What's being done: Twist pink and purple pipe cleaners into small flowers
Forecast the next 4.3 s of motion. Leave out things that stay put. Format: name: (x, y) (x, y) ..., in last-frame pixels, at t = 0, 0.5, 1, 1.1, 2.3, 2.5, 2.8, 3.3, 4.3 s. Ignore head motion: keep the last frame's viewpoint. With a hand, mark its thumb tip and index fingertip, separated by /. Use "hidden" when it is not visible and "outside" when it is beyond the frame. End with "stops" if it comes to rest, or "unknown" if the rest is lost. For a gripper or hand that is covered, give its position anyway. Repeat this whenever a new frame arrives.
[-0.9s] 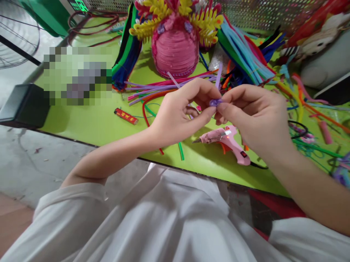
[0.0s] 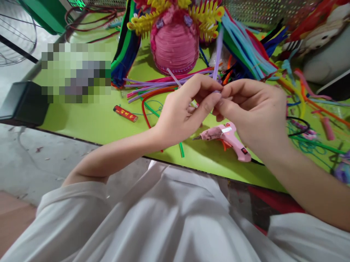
purple pipe cleaner flower: (217, 91) (217, 91) (219, 105) (220, 107) (220, 112) (215, 105) (223, 96) (226, 100) (222, 115)
left hand: (221, 97)/(221, 94) (217, 100)/(221, 99) (235, 103)/(221, 101) (236, 101)/(221, 105) (239, 103)/(215, 113) (234, 95)/(211, 108) (233, 95)/(219, 95) (230, 105)/(223, 102) (234, 112)/(216, 118)
right hand: (214, 103)/(218, 102) (211, 105)/(217, 102) (215, 113)/(217, 111) (213, 129)/(217, 119) (222, 123)/(222, 124) (223, 115)/(219, 116) (230, 103)/(229, 104) (230, 96)/(228, 101) unknown

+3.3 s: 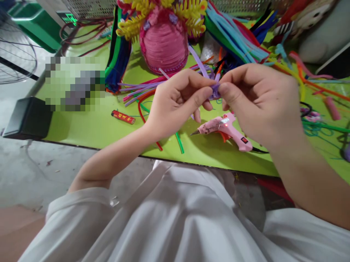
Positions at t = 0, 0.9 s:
purple pipe cleaner flower: (215, 90) (214, 105)
left hand: (219, 93)/(213, 92) (223, 99)/(209, 109)

